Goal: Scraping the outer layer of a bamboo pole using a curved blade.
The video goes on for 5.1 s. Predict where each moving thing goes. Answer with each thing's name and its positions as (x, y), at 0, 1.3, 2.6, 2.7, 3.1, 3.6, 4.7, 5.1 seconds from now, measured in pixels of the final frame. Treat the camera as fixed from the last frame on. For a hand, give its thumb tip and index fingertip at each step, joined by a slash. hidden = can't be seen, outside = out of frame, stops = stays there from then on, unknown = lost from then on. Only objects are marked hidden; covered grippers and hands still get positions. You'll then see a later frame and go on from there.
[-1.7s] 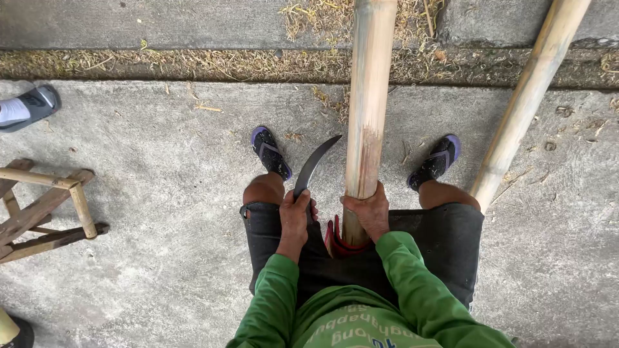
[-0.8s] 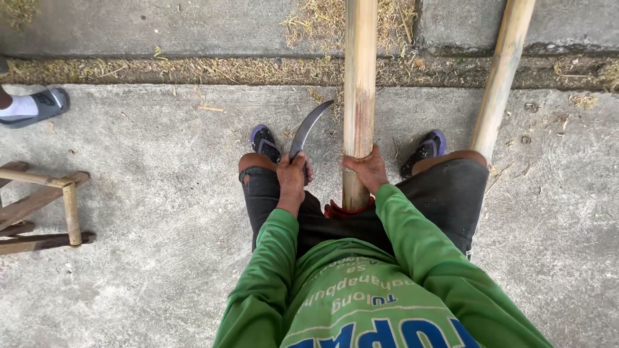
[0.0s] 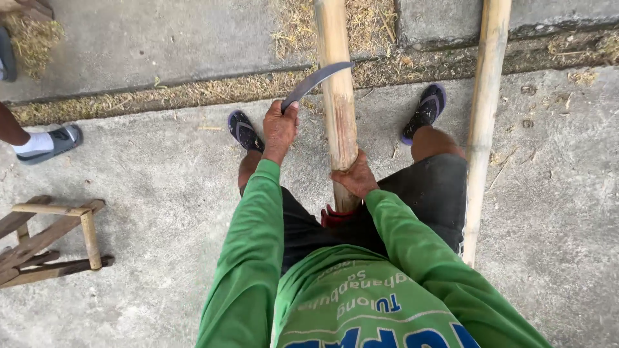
curved metal blade: (308, 84) (332, 119) (324, 88) (325, 97) (329, 134) (331, 150) (332, 103) (328, 107)
thick bamboo pole: (339, 102) (342, 119) stops
left hand: (297, 101)/(295, 107) (322, 129)/(313, 130) (316, 97)/(309, 102) (316, 108)/(308, 112) (320, 144)/(311, 146) (321, 156)/(312, 159) (322, 111)/(313, 116) (319, 116)/(310, 124)
right hand: (331, 175)/(357, 148) (360, 113)/(365, 106) (355, 80)/(359, 73) (354, 90)/(359, 83) (357, 130)/(362, 122) (359, 146)/(365, 141) (361, 96)/(368, 91) (357, 100)/(364, 94)

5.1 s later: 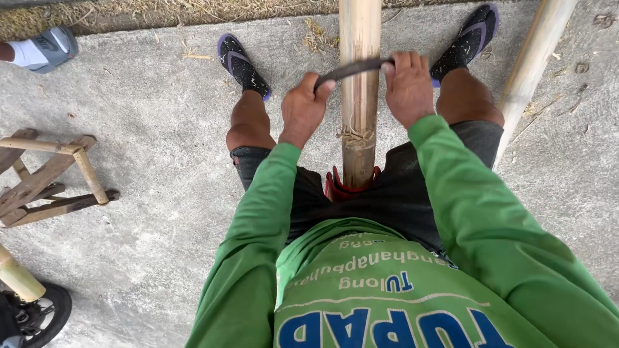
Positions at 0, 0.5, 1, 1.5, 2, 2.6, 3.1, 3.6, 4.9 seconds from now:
curved metal blade: (346, 71) (344, 59) (346, 120) (343, 65) (343, 61) (338, 31) (340, 103) stops
left hand: (333, 83)/(321, 90) (331, 72)/(320, 74) (335, 128)/(323, 126) (332, 77)/(323, 85) (329, 72)/(320, 79) (327, 47)/(319, 54) (328, 115)/(320, 114) (328, 108)/(319, 114) (326, 113)/(318, 114)
right hand: (385, 65)/(394, 56) (384, 55)/(396, 46) (383, 121)/(393, 112) (384, 63)/(397, 59) (386, 57)/(395, 50) (383, 23)/(394, 18) (379, 101)/(387, 96) (382, 99)/(393, 99) (382, 105)/(390, 102)

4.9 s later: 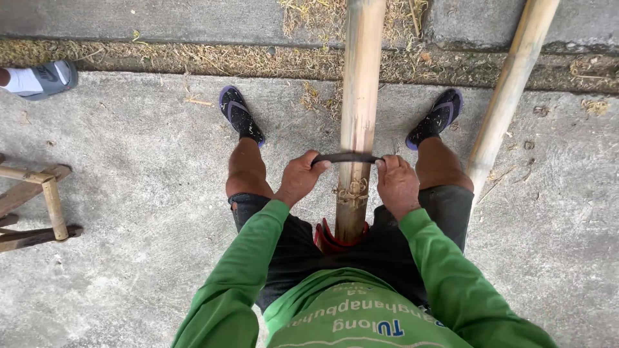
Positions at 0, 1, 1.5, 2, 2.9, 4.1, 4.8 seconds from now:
curved metal blade: (340, 157) (341, 128) (342, 164) (338, 168) (358, 188) (341, 145) (340, 125)
left hand: (329, 164)/(321, 165) (329, 137)/(322, 134) (330, 172)/(321, 167) (326, 182)/(315, 172) (339, 216)/(332, 215) (331, 154)/(323, 152) (331, 133)/(323, 132)
right hand: (379, 162)/(385, 160) (378, 126)/(387, 125) (376, 169)/(385, 167) (379, 178)/(380, 166) (395, 171)/(401, 160) (376, 144)/(381, 139) (376, 125)/(383, 122)

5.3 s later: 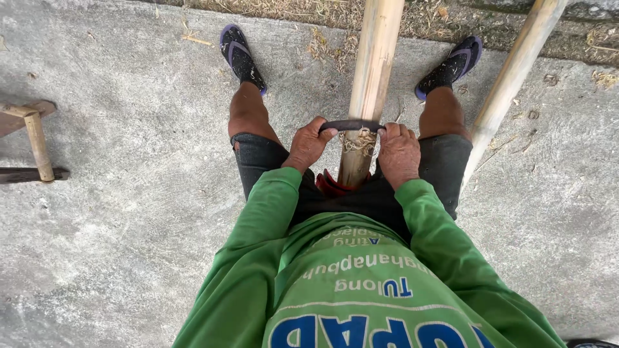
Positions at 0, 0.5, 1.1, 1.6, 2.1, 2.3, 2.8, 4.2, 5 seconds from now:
curved metal blade: (346, 125) (357, 53) (345, 121) (354, 84) (360, 37) (354, 74) (368, 25) (358, 60) (357, 85)
left hand: (336, 131)/(326, 129) (347, 63)/(338, 65) (335, 130)/(328, 129) (343, 94)/(336, 94) (350, 47)/(341, 49) (343, 84)/(335, 86) (356, 31)/(345, 37) (345, 78)/(335, 82) (344, 91)/(332, 91)
right hand: (381, 131)/(387, 127) (396, 51)/(404, 46) (380, 130)/(388, 126) (391, 88)/(400, 80) (400, 37)/(410, 34) (391, 74)/(399, 69) (410, 22)/(416, 20) (395, 67)/(402, 65) (391, 87)/(398, 84)

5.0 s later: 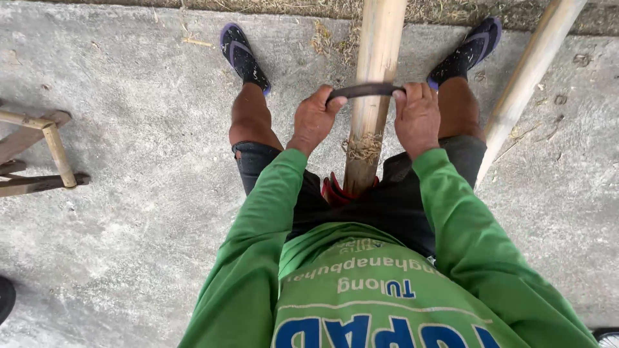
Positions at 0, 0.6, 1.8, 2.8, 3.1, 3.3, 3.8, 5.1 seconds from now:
curved metal blade: (359, 91) (354, 85) (356, 85) (275, 68) (285, 62) (329, 41) (357, 49) (340, 108)
thick bamboo pole: (371, 100) (371, 100) (371, 100) (384, 95) (375, 85) (365, 75) (372, 77) (372, 77)
left hand: (346, 99)/(333, 98) (343, 95)/(333, 94) (344, 92)/(333, 90) (276, 93)/(281, 103) (284, 87)/(290, 95) (312, 71)/(313, 77) (340, 66)/(331, 67) (329, 113)/(323, 117)
right hand: (396, 92)/(404, 88) (394, 90)/(404, 87) (394, 89)/(404, 84) outside/(425, 2) unknown

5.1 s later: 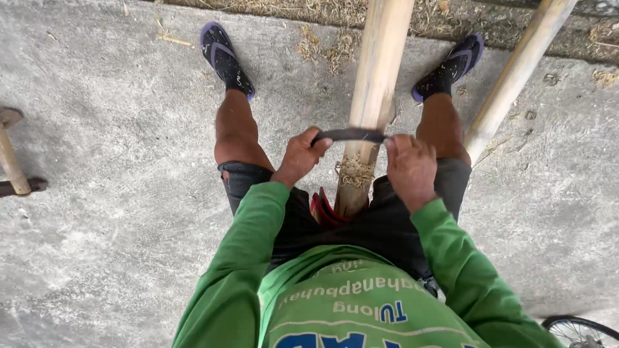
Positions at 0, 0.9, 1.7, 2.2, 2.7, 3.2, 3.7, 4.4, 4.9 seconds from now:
curved metal blade: (343, 134) (375, 49) (369, 88) (354, 91) (335, 121) (316, 133) (308, 127) (310, 127) (317, 120)
clump of bamboo shavings: (355, 172) (355, 172) (355, 172) (355, 172) (355, 172) (377, 162) (448, 126) hidden hidden
left hand: (331, 137)/(325, 140) (359, 63)/(347, 66) (353, 101)/(340, 101) (340, 105)/(330, 105) (320, 146)/(315, 147) (310, 160)/(308, 167) (305, 156)/(303, 162) (308, 157)/(305, 160) (316, 150)/(312, 150)
right hand: (389, 135)/(397, 137) (429, 53)/(434, 54) (417, 88)/(421, 88) (400, 101)/(406, 105) (389, 157)/(407, 139) (381, 152)/(380, 147) (433, 123)/(470, 104) (376, 171)/(385, 151) (429, 180)/(441, 162)

